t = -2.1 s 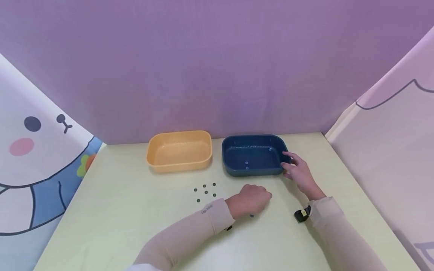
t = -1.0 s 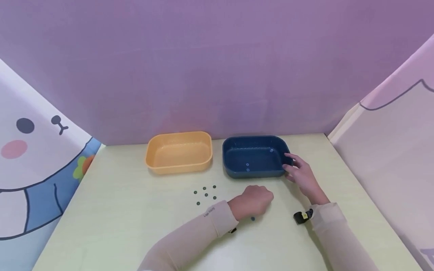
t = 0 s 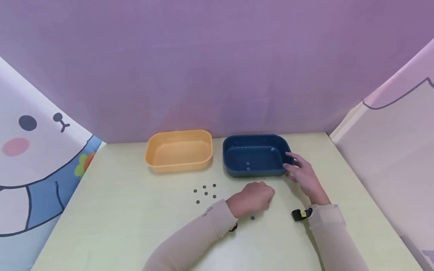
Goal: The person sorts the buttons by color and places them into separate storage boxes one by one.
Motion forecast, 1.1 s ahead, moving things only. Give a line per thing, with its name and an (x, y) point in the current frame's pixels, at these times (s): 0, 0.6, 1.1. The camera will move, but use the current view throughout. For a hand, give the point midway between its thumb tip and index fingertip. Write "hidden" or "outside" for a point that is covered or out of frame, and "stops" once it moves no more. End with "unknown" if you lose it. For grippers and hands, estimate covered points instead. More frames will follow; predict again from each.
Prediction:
left hand: (263, 203) (256, 162) (249, 153)

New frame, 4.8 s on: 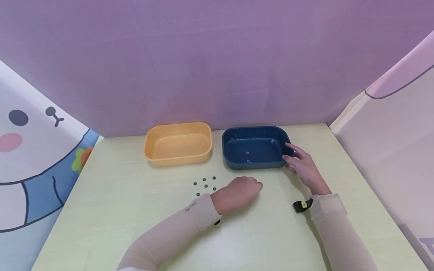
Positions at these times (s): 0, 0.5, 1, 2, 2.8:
left hand: (252, 193) (255, 186) (256, 181) (255, 164) (245, 152)

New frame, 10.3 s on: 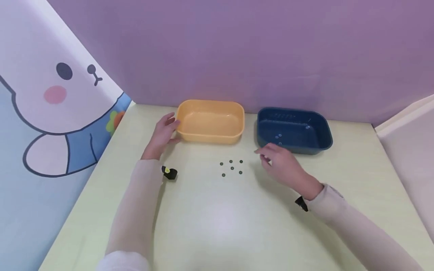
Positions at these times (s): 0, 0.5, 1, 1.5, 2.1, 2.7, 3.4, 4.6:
yellow storage box: (210, 121) (210, 121) (209, 122) (211, 122) (209, 127) (210, 135) stops
small dark green button: (241, 161) (241, 161) (242, 161) (242, 162) (242, 162) (249, 156) (231, 142) (226, 155)
left hand: (174, 117) (178, 118) (178, 120) (177, 123) (175, 126) (176, 131) stops
right hand: (258, 155) (243, 161) (240, 162) (240, 162) (244, 162) (248, 157) (232, 142) (242, 143)

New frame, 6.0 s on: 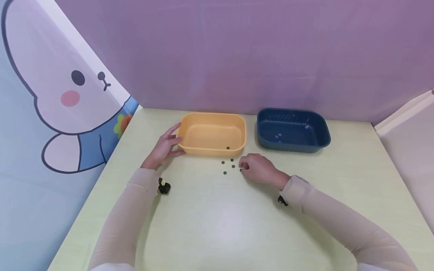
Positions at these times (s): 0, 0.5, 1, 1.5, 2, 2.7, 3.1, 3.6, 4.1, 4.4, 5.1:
small dark green button: (241, 170) (241, 170) (240, 170) (235, 168) (235, 150) (233, 139) (233, 148) stops
right hand: (241, 169) (241, 171) (240, 172) (234, 170) (234, 150) (234, 136) (239, 136) (243, 149) (238, 159) (236, 165) (232, 168)

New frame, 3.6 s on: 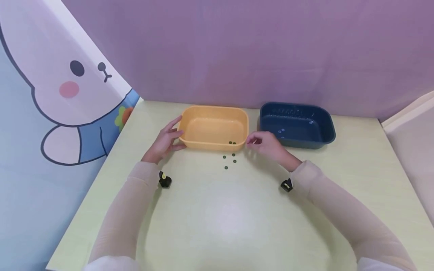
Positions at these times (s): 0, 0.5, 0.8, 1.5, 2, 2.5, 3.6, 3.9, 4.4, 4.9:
small dark green button: (235, 161) (235, 161) (235, 161) (234, 161) (234, 161) (235, 162) (228, 161) (227, 146) (226, 135) (220, 140)
right hand: (245, 144) (240, 154) (237, 161) (233, 164) (234, 162) (234, 162) (226, 162) (224, 147) (224, 137) (224, 127)

